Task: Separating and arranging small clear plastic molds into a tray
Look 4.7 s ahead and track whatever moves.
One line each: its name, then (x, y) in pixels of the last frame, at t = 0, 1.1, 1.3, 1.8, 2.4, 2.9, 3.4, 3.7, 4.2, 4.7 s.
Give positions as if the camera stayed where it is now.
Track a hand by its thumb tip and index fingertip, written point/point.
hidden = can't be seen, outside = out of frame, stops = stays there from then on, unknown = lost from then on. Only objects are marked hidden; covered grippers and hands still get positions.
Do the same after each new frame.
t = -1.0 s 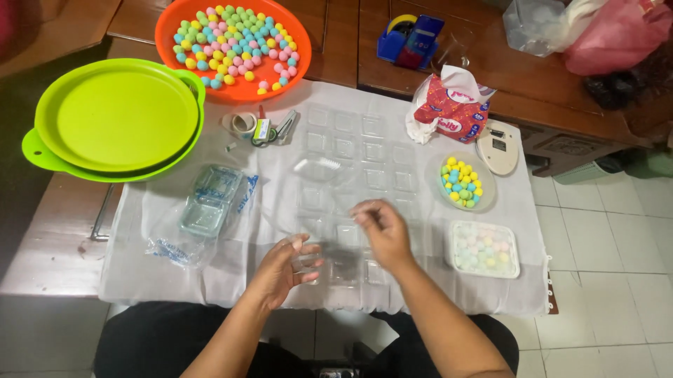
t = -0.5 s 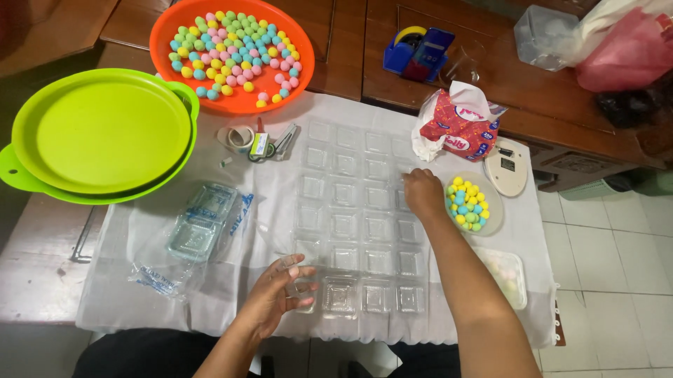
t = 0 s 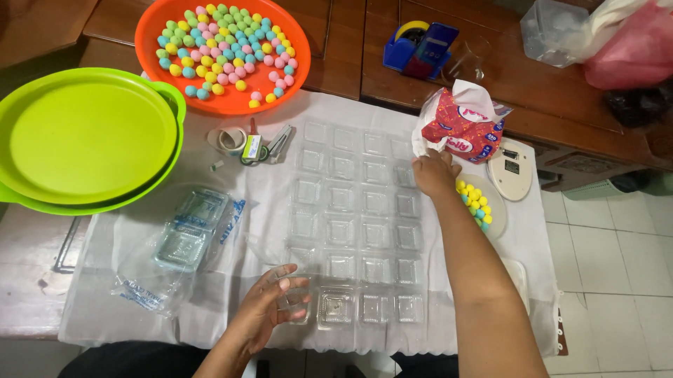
clear plastic mold: (299, 262) (262, 298) (243, 344) (231, 372) (284, 330) (297, 324) (304, 328) (303, 322) (290, 330) (256, 335)
blue-printed plastic bag of stacked clear molds: (191, 231) (191, 231) (191, 231) (203, 256) (228, 261) (223, 270) (223, 269) (224, 271) (221, 270) (215, 262)
left hand: (288, 281)/(294, 268) (298, 332)/(289, 270) outside/(232, 291) (195, 296)/(192, 288) (242, 300)/(238, 296) (247, 315)/(241, 314) (246, 310)/(246, 311) (247, 312)/(244, 313) (253, 317)/(253, 317) (255, 315)/(252, 312)
right hand: (417, 160)/(418, 162) (305, 314)/(294, 300) (298, 321)/(298, 313) (293, 353)/(289, 342) (333, 327)/(328, 316) (342, 322)/(337, 312) (355, 320)/(348, 306) (352, 314)/(347, 301) (330, 319)/(326, 307) (281, 285)/(284, 279)

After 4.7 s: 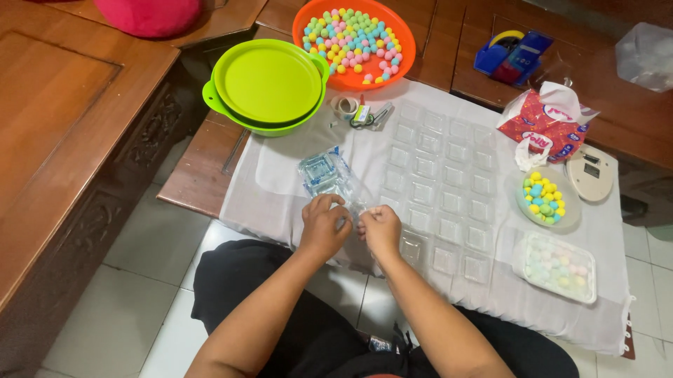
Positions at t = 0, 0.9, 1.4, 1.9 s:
left hand: (350, 223)/(348, 221) (353, 227)/(355, 222) (324, 193)/(309, 193) (314, 182)/(303, 186)
right hand: (365, 217)/(367, 214) (361, 212)/(359, 207) (372, 214)/(380, 198) (351, 226)/(348, 195)

